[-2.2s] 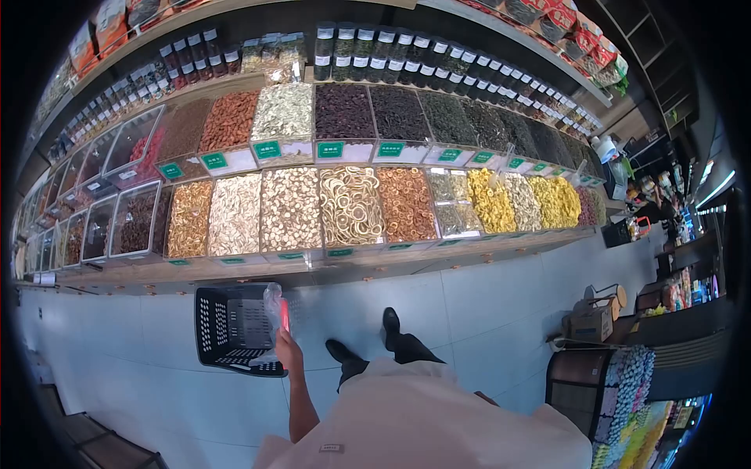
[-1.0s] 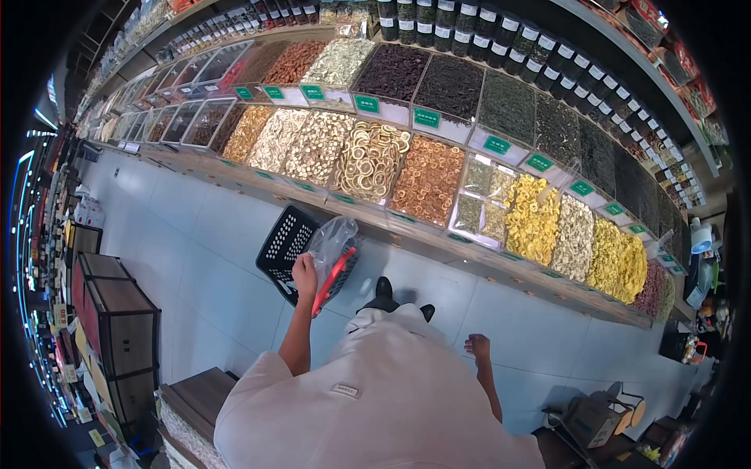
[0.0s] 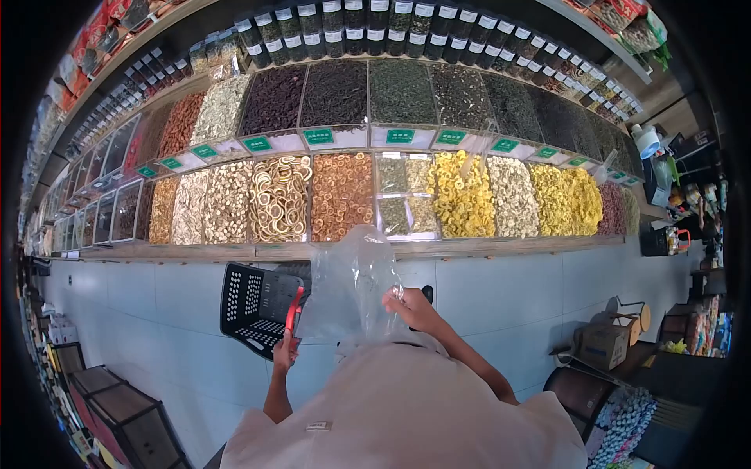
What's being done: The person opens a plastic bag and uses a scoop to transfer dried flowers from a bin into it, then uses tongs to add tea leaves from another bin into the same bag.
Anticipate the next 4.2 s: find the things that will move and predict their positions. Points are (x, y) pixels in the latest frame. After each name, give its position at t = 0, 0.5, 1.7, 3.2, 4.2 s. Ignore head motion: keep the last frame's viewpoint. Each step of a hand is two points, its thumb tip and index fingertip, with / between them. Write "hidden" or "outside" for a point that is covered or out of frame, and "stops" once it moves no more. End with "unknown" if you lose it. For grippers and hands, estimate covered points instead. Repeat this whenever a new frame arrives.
black shopping basket with red handle: (263, 308) (296, 319) (281, 322) stops
clear plastic bag: (354, 286) (450, 280) (431, 270) (423, 274) (464, 231)
clear plastic tongs: (466, 166) (466, 166) (466, 166) (478, 165) (488, 201)
left hand: (291, 331)/(297, 341) (333, 327)/(330, 342) (403, 281)/(406, 284) (395, 283)/(397, 285) (437, 224)/(436, 226)
right hand: (389, 299)/(387, 302) (467, 288)/(462, 289) (504, 167)/(491, 152) (512, 170)/(506, 153) (526, 214)/(527, 200)

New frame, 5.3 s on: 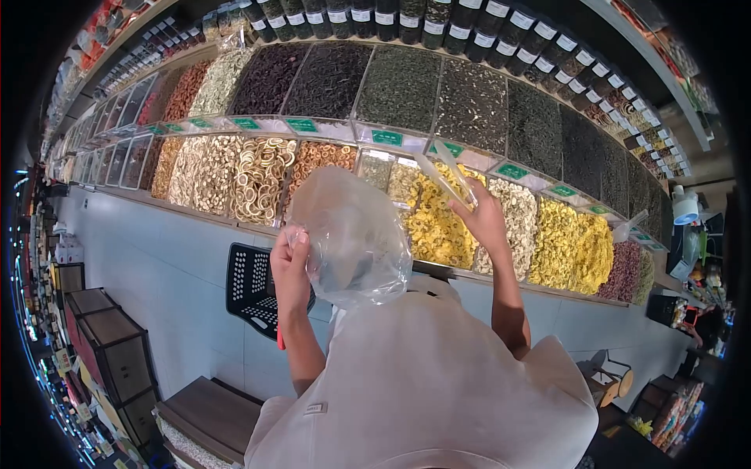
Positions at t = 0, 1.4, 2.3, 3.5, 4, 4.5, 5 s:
clear plastic bag: (350, 238) (310, 209) (316, 197) (325, 203) (401, 204) (457, 219) (466, 227)
clear plastic tongs: (446, 177) (437, 161) (445, 149) (453, 137) (553, 185) (557, 172) (559, 169)
left hand: (302, 231)/(305, 234) (269, 198)/(276, 196) (274, 176)/(280, 177) (281, 185)/(289, 179) (359, 178)/(361, 181) (422, 202)/(424, 203) (429, 214)/(432, 214)
right hand: (450, 204)/(467, 181) (441, 191)/(463, 171) (448, 178)/(472, 160) (453, 171)/(476, 148) (545, 213)/(567, 200) (555, 199)/(573, 181) (558, 195)/(573, 176)

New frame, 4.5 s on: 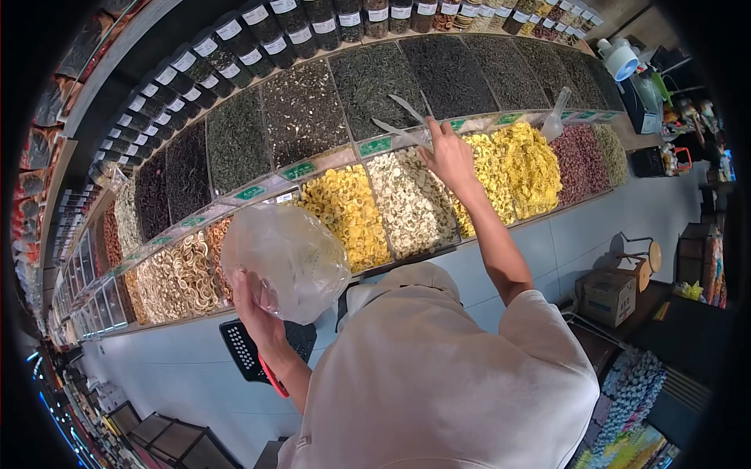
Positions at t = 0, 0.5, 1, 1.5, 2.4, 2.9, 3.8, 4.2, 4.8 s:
clear plastic bag: (285, 261) (301, 261) (306, 269) (308, 268) (322, 214) (349, 177) (369, 141) (367, 145) (359, 175)
clear plastic tongs: (405, 123) (405, 118) (404, 117) (406, 115) (409, 85) (413, 77) (486, 108) (492, 112) (400, 135)
left hand: (240, 272)/(245, 270) (254, 277)/(260, 273) (260, 283)/(265, 279) (260, 278)/(266, 276) (278, 222)/(280, 213) (310, 182)/(307, 171) (327, 153)/(331, 142) (326, 156)/(330, 144) (299, 178)/(299, 168)
right hand: (423, 151)/(432, 118) (425, 144)/(430, 113) (425, 141)/(426, 114) (427, 133)/(425, 111) (431, 104)/(431, 84) (435, 95)/(433, 75) (496, 91)/(480, 70) (494, 96)/(480, 73) (450, 151)/(421, 108)

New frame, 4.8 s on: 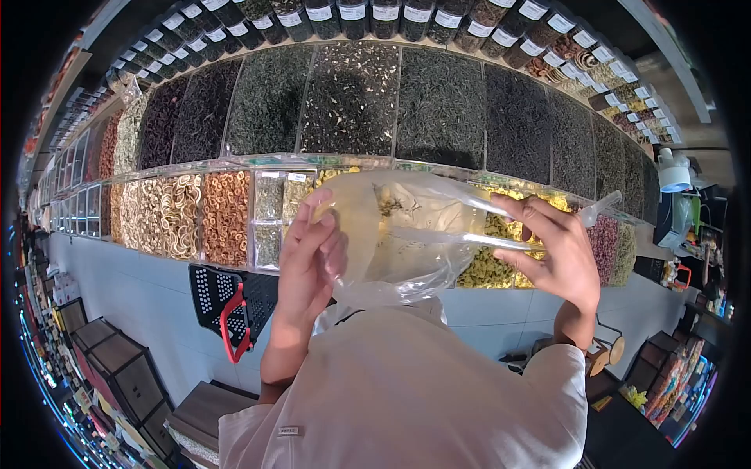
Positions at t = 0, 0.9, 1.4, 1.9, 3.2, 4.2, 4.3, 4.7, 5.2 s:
clear plastic bag: (397, 237) (355, 249) (370, 260) (383, 264) (400, 254) (431, 222) (436, 214) (423, 211) (419, 217)
clear plastic tongs: (460, 215) (473, 211) (421, 184) (431, 184) (497, 156) (442, 169) (452, 160) (431, 177) (430, 168)
left hand: (329, 216)/(331, 195) (333, 237)/(331, 212) (344, 263)/(335, 239) (362, 269)/(347, 249) (383, 243)/(384, 232) (399, 212)/(388, 197) (463, 244)/(465, 233) (403, 210)/(405, 196) (406, 206)/(412, 193)
right hand: (501, 257)/(498, 199) (470, 231)/(476, 221) (441, 196)/(440, 185) (447, 194)/(445, 187) (509, 186)/(526, 157) (457, 206)/(454, 182) (460, 201)/(454, 179) (445, 202)/(452, 176) (439, 209)/(441, 189)

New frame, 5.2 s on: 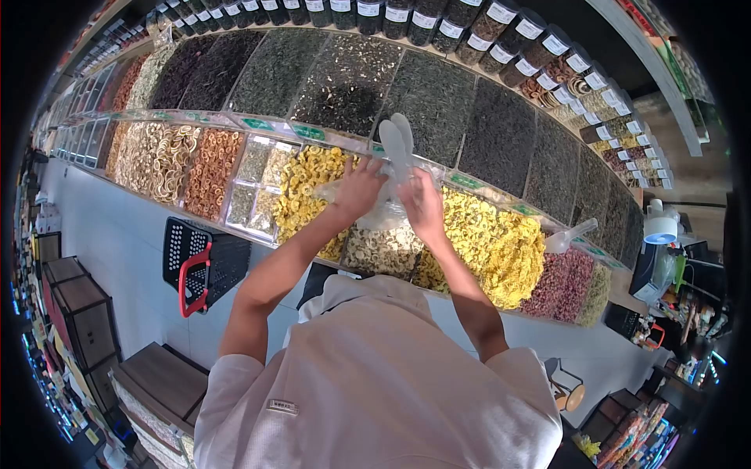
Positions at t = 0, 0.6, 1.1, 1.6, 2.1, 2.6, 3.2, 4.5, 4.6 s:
clear plastic bag: (381, 197) (380, 190) (365, 183) (382, 191) stops
clear plastic tongs: (398, 148) (396, 177) (381, 168) (431, 155) (452, 118) (437, 98) (447, 98) (453, 109) (444, 134)
left hand: (373, 188)/(383, 177) (367, 190)/(378, 171) (379, 219)/(384, 211) (387, 220)/(383, 197) (363, 195)/(354, 178) (353, 185)/(350, 180) (358, 187)/(362, 182) (366, 187)/(362, 175) (364, 187)/(362, 174)
right hand: (399, 186)/(406, 170) (400, 201)/(411, 184) (393, 186)/(398, 177) (438, 187)/(454, 167) (481, 140)/(479, 105) (461, 101)/(465, 84) (470, 104)/(472, 86) (484, 123)/(484, 96) (475, 150)/(475, 121)

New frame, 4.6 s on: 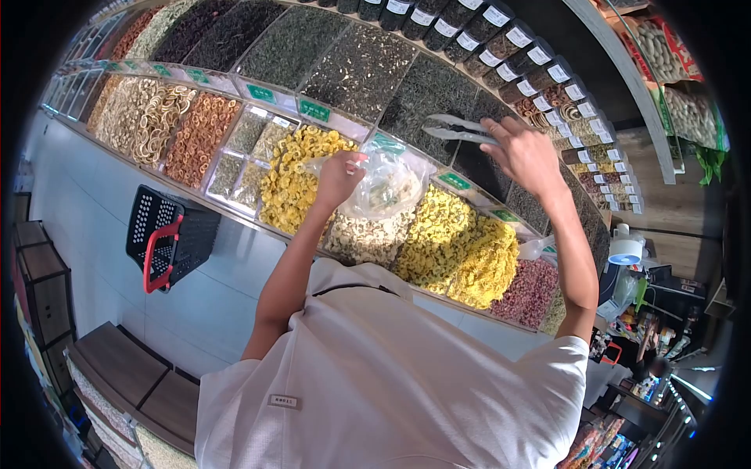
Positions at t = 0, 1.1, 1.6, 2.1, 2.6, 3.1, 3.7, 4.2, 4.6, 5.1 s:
clear plastic tongs: (459, 129) (476, 133) (463, 116) (473, 106) (472, 117) (433, 161) (451, 132) (451, 134) (460, 128) (461, 124)
left hand: (364, 171)/(363, 158) (360, 192)/(367, 177) (368, 187)/(369, 177) (363, 182)/(364, 173) (363, 186)/(365, 172) (357, 187)/(362, 173) (354, 189)/(358, 176) (359, 189)/(364, 177) stops
right hand: (486, 148)/(488, 123) (505, 151)/(496, 125) (490, 125)/(482, 105) (495, 123)/(498, 106) (497, 137)/(499, 116) (451, 182)/(456, 151) (463, 153)/(480, 138) (462, 150)/(470, 141) (472, 145)/(481, 137) (474, 142)/(484, 133)

